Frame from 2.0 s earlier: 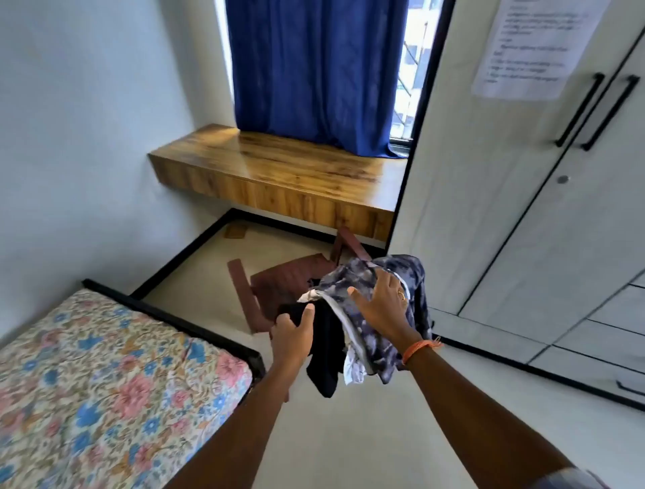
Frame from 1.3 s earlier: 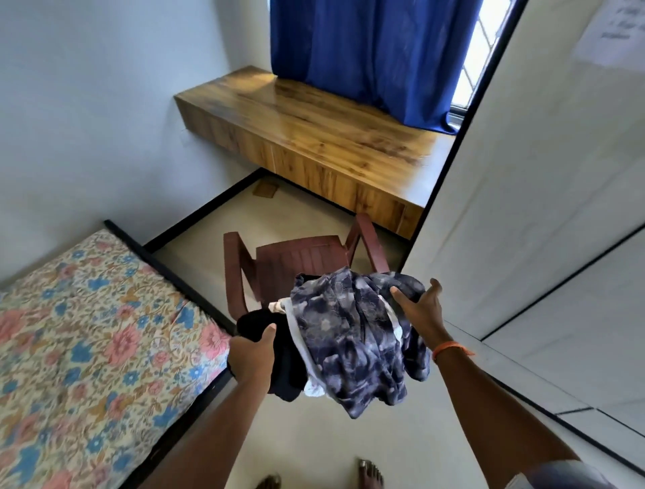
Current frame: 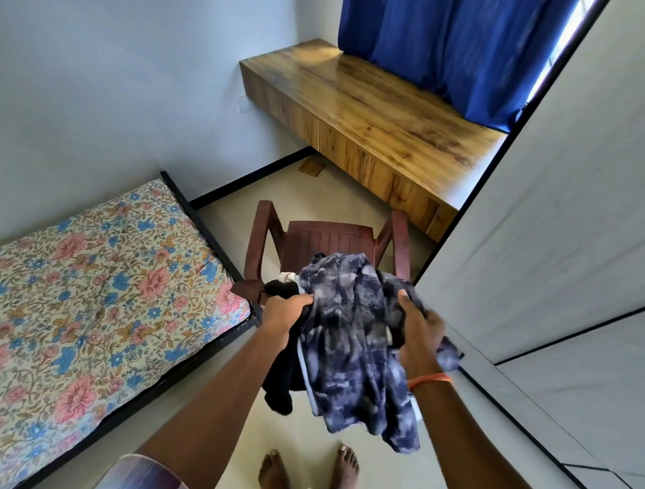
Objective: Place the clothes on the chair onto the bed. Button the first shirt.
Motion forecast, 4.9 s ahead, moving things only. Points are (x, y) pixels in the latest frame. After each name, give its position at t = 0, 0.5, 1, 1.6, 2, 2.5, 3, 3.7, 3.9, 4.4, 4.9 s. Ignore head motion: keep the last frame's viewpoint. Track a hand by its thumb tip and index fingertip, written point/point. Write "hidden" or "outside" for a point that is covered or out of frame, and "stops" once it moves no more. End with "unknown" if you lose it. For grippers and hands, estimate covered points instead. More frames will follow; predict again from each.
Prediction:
pile of mixed clothes: (348, 338) (330, 344) (256, 321) outside outside outside outside outside outside stops
dark grey patterned shirt: (355, 343) (334, 350) (246, 329) outside outside outside outside outside outside outside outside
left hand: (314, 296)/(298, 305) (334, 307)/(318, 307) (225, 296)/(210, 283) outside outside outside outside outside outside outside outside
right hand: (397, 291)/(400, 308) (345, 305)/(348, 313) (242, 283)/(262, 296) outside outside outside outside outside outside outside outside

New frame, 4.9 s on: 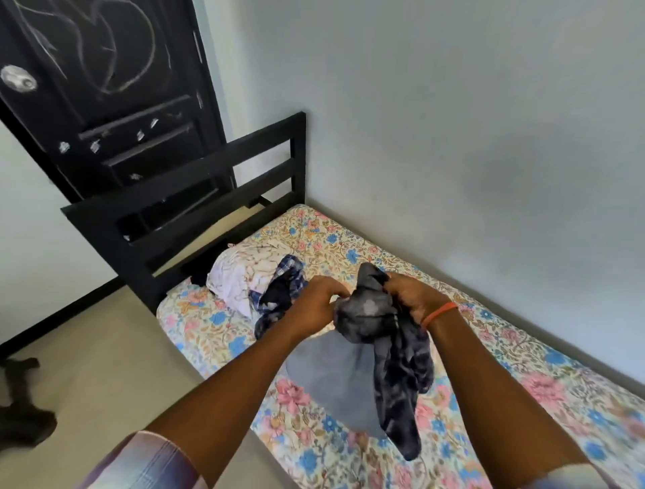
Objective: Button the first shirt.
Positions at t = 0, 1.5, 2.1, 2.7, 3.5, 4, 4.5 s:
dark grey patterned shirt: (368, 358) (412, 466) (415, 436) (454, 465) (382, 434) (403, 455) (421, 463)
left hand: (341, 298)/(342, 306) (399, 371)/(397, 368) (337, 367)/(331, 375) (440, 391)/(441, 397) (376, 486)/(368, 475) outside outside
right hand: (375, 299)/(376, 296) (416, 379)/(398, 339) (460, 327)/(447, 322) (502, 319)/(508, 343) (389, 438)/(396, 416) (409, 455)/(405, 439) (426, 449)/(438, 453)

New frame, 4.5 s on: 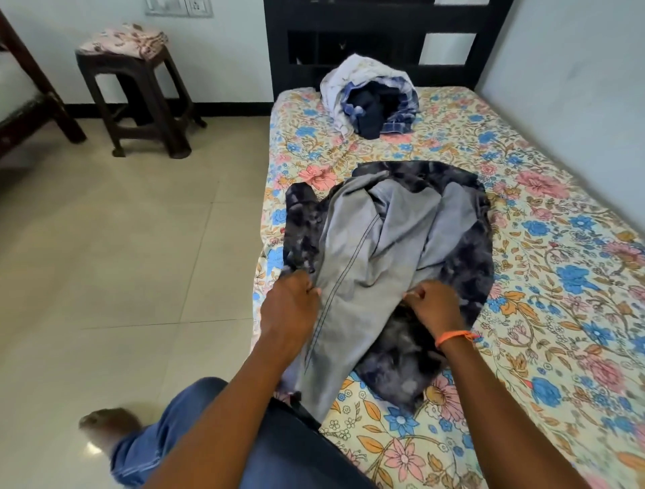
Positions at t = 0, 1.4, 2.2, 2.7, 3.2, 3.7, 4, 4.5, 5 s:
dark grey patterned shirt: (383, 267) (390, 280) (386, 285) (376, 280) stops
left hand: (312, 288)/(304, 298) (341, 346)/(349, 355) (363, 350)/(370, 359) (370, 353)/(376, 358) (368, 353)/(376, 361) (366, 356)/(373, 361) (367, 356)/(373, 358) (372, 355)/(376, 355) (372, 352)/(375, 349)
right hand: (407, 296)/(419, 305) (425, 346)/(432, 337) (413, 355)/(412, 366) (391, 360)/(391, 363) (383, 361)/(382, 365) (380, 367)/(376, 364) (374, 366)/(377, 365) (374, 367)/(377, 363) (378, 368)/(375, 356)

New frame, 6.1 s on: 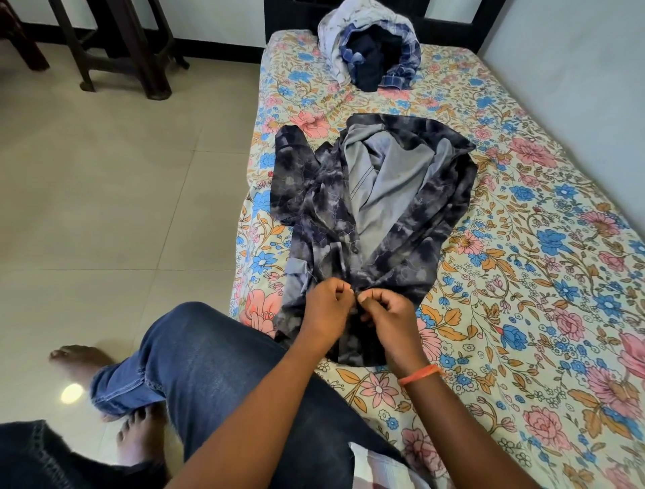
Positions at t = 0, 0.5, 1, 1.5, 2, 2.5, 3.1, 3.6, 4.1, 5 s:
left hand: (346, 292)/(351, 296) (356, 270)/(361, 256) (346, 254)/(353, 263) (362, 277)/(367, 283) (359, 276)/(368, 286) (367, 274)/(370, 284) (359, 274)/(366, 283) (362, 272)/(367, 256) (360, 242)/(362, 246) (368, 269)/(374, 274)
right hand: (362, 299)/(356, 300) (367, 253)/(374, 274) (383, 265)/(378, 268) (374, 281)/(373, 282) (370, 287)/(369, 280) (366, 282)/(367, 284) (372, 285)/(369, 283) (373, 248)/(380, 253) (374, 246)/(390, 261) (386, 274)/(382, 274)

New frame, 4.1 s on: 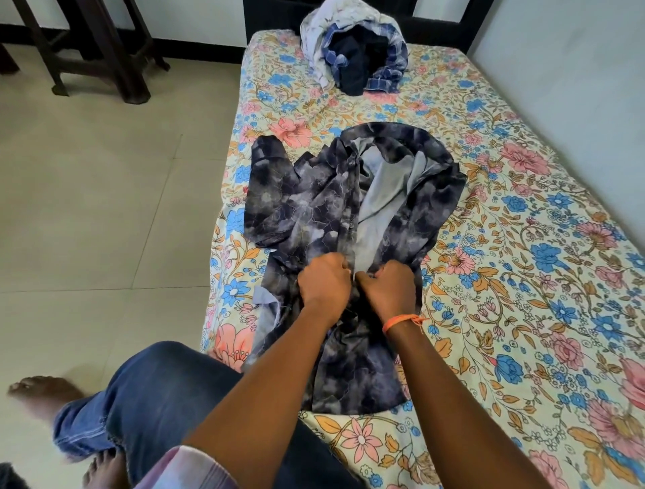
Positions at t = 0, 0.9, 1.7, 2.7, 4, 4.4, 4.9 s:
left hand: (341, 265)/(345, 269) (349, 298)/(356, 303) (352, 295)/(359, 297) (359, 295)/(365, 310) (354, 292)/(359, 301) (351, 290)/(355, 294) (350, 292)/(357, 301)
right hand: (356, 270)/(375, 284) (370, 303)/(365, 302) (372, 305)/(368, 296) (357, 307)/(361, 305) (362, 298)/(359, 301) (361, 298)/(358, 307) (357, 299)/(357, 303)

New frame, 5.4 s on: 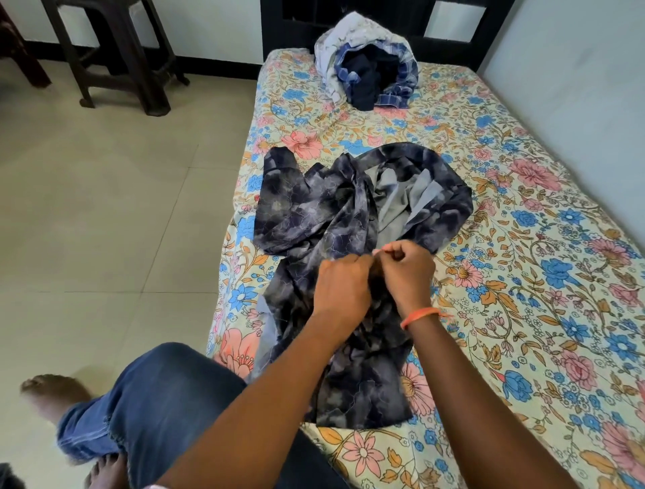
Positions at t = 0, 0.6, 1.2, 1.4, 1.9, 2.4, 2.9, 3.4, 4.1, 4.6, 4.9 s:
left hand: (357, 274)/(367, 268) (361, 260)/(361, 272) (366, 297)/(374, 303) (364, 298)/(373, 305) (368, 295)/(375, 301) (368, 291)/(376, 303) (380, 287)/(381, 301) (376, 286)/(381, 298) (373, 295)/(369, 309) (380, 300)/(376, 305) (401, 294)/(384, 249)
right hand: (378, 250)/(380, 252) (388, 274)/(384, 271) (383, 304)/(395, 289) (378, 304)/(396, 291) (382, 304)/(393, 294) (378, 302)/(397, 292) (375, 299)/(397, 292) (380, 295)/(394, 290) (387, 296)/(392, 289) (406, 274)/(409, 268) (403, 267)/(405, 265)

